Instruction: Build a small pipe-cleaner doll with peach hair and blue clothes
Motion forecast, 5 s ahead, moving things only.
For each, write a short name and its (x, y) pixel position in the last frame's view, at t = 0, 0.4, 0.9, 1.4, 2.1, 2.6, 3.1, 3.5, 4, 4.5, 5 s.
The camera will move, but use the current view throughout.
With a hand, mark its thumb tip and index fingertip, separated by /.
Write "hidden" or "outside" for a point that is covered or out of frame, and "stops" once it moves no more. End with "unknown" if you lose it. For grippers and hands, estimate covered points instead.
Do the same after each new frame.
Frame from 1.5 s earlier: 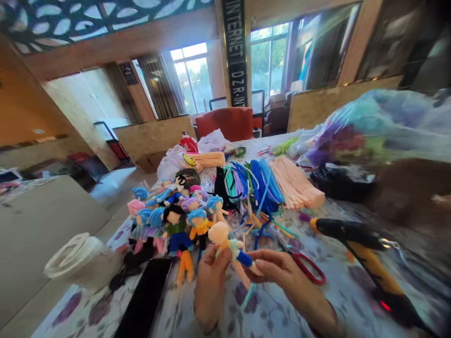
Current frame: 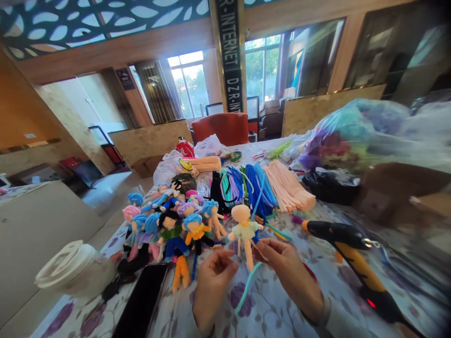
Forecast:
peach pipe-cleaner doll with pale green top: (245, 232) (242, 233) (231, 253) (242, 261) (227, 263) (233, 251) (230, 253) (234, 255) stops
left hand: (240, 261)/(234, 255) (228, 252)/(223, 242) (230, 253)/(233, 249) (243, 261)/(246, 265) (233, 264)/(228, 256) (238, 260)/(241, 254) (236, 257)/(235, 256) (239, 258)/(235, 251) (242, 261)/(237, 255) (243, 262)/(240, 262) (241, 259)/(239, 256)
right hand: (256, 241)/(252, 251) (253, 245)/(251, 251) (246, 258)/(240, 259) (247, 257)/(250, 270) (265, 251)/(259, 251) (256, 257)/(252, 257) (250, 265)/(250, 262) (251, 263)/(251, 265) (252, 266)/(250, 265) (252, 264)/(253, 267) (250, 264)/(249, 263)

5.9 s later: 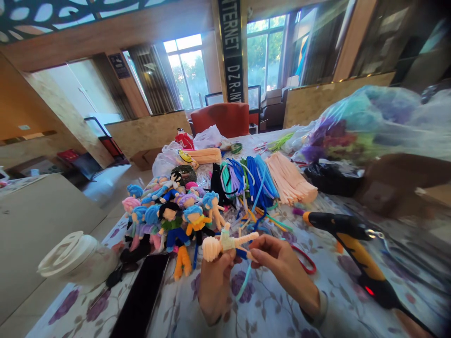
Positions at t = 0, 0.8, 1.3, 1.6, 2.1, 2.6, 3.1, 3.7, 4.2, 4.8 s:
dark blue pipe cleaner: (255, 229) (255, 229) (255, 229) (255, 229) (255, 229) (255, 229) (254, 238) (252, 229) (237, 246) (263, 217)
left hand: (237, 249)/(230, 249) (229, 244)/(227, 233) (229, 241)/(230, 237) (229, 242)/(230, 239) (230, 241)/(230, 240) (224, 239)/(227, 238) (230, 240)/(226, 241) (233, 245)/(232, 241) (224, 239)/(228, 248) (227, 243)/(223, 237)
right hand: (249, 250)/(251, 255) (247, 252)/(243, 248) (248, 247)/(244, 254) (244, 258)/(243, 258) (277, 246)/(278, 256) (283, 221)/(288, 238) (252, 231)/(253, 236) (262, 230)/(255, 230) (242, 249)/(244, 254) (262, 216)/(259, 213)

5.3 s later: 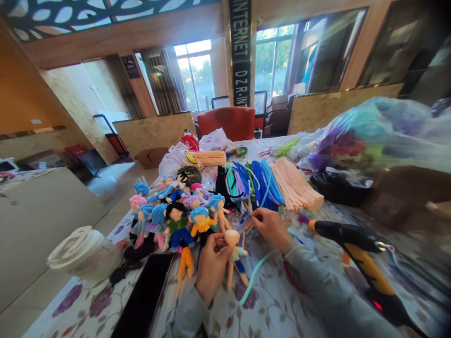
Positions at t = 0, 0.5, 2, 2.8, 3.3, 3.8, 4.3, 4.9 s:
peach pipe-cleaner doll with pale green top: (235, 253) (233, 250) (235, 254) (235, 261) (234, 261) (227, 259) (237, 296) (239, 303)
dark blue pipe cleaner: (252, 218) (256, 221) (268, 224) (250, 281) (262, 309) (275, 303) (266, 317) (265, 312)
left hand: (231, 246)/(227, 237) (228, 242)/(223, 235) (228, 246)/(227, 239) (244, 265)/(249, 274) (225, 256)/(222, 251) (231, 252)/(225, 253) (243, 292)/(238, 285) (257, 309)/(243, 285)
right hand: (248, 217)/(251, 219) (252, 221)/(252, 223) (267, 228)/(267, 226) (242, 284)/(246, 312) (270, 317)/(271, 330) (282, 307)/(275, 308) (276, 312)/(269, 312) (275, 306)/(274, 313)

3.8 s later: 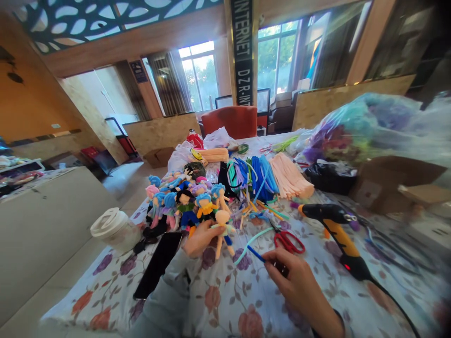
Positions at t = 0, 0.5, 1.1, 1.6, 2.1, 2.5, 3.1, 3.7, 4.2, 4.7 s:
peach pipe-cleaner doll with pale green top: (224, 229) (229, 245) (230, 247) (229, 248) (229, 247) (227, 248) (227, 230) (226, 222) stops
dark blue pipe cleaner: (259, 255) (249, 259) (249, 257) (247, 257) (248, 258) (249, 258) (251, 238) (249, 240) (262, 212) (256, 211)
left hand: (229, 226)/(224, 229) (235, 248)/(232, 246) (244, 257)/(235, 244) (243, 256)/(233, 244) (245, 257)/(235, 247) (230, 250)/(227, 242) (228, 232)/(228, 227) (246, 242)/(250, 245) (240, 229)/(243, 234) (238, 230)/(240, 234)
right hand: (266, 262)/(261, 264) (258, 260)/(253, 261) (258, 257)/(257, 261) (256, 257)/(255, 260) (258, 258)/(255, 264) (259, 257)/(257, 264) (260, 234)/(258, 240) (255, 238)/(255, 241) (279, 218)/(276, 216) (288, 250)/(282, 240)

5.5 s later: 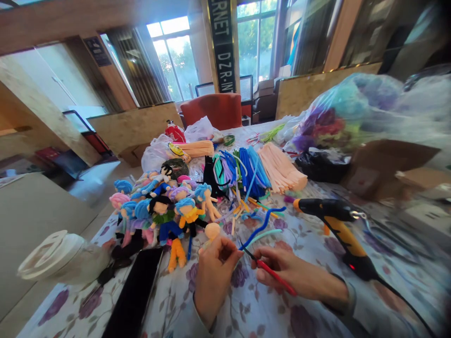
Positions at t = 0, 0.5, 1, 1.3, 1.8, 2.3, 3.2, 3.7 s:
dark blue pipe cleaner: (264, 225) (268, 229) (264, 227) (265, 240) (271, 231) (265, 240) (253, 244) (241, 241)
red-handled scissors: (268, 269) (268, 271) (268, 272) (270, 271) (270, 271) (269, 274) (266, 248) (259, 244)
mint green pipe cleaner: (259, 237) (259, 237) (259, 237) (259, 237) (259, 237) (259, 237) (241, 258) (247, 262)
left hand: (240, 251)/(236, 254) (243, 254)/(239, 256) (243, 254)/(240, 256) (233, 242)/(238, 249) (244, 253)/(246, 262) (245, 259)/(248, 272) (225, 238)/(226, 247) (231, 238)/(229, 251)
right hand: (251, 277)/(256, 274) (252, 280)/(258, 275) (253, 279)/(257, 273) (254, 275)/(262, 273) (253, 274)/(258, 271) (252, 276)/(264, 279) (266, 245)/(254, 236) (253, 240)/(244, 232)

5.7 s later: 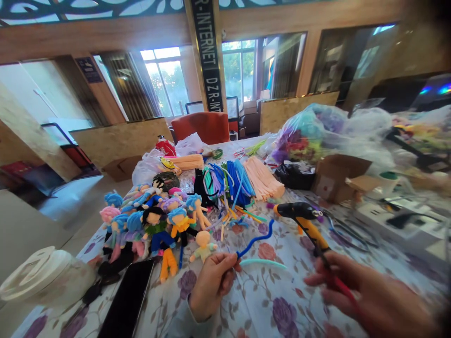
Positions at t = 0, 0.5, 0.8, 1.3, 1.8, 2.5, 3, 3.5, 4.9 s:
dark blue pipe cleaner: (257, 239) (253, 241) (253, 239) (251, 239) (250, 233) (248, 235) (131, 325) (78, 329) (241, 238)
red-handled scissors: (334, 278) (265, 252) (264, 250) (265, 250) (267, 247) (287, 257) (302, 279) (279, 306) (263, 282)
left hand: (238, 252)/(238, 272) (244, 259)/(244, 276) (243, 260)/(245, 279) (244, 263)/(243, 276) (250, 265)/(245, 266) (246, 270)/(243, 270) outside outside (241, 266)/(238, 278)
right hand: (302, 283)/(302, 273) (245, 252)/(254, 243) (244, 253)/(254, 243) (248, 251)/(256, 243) (251, 244)/(256, 240) (269, 254)/(273, 251) (283, 284)/(282, 274) (265, 320)/(261, 318) (248, 287)/(246, 284)

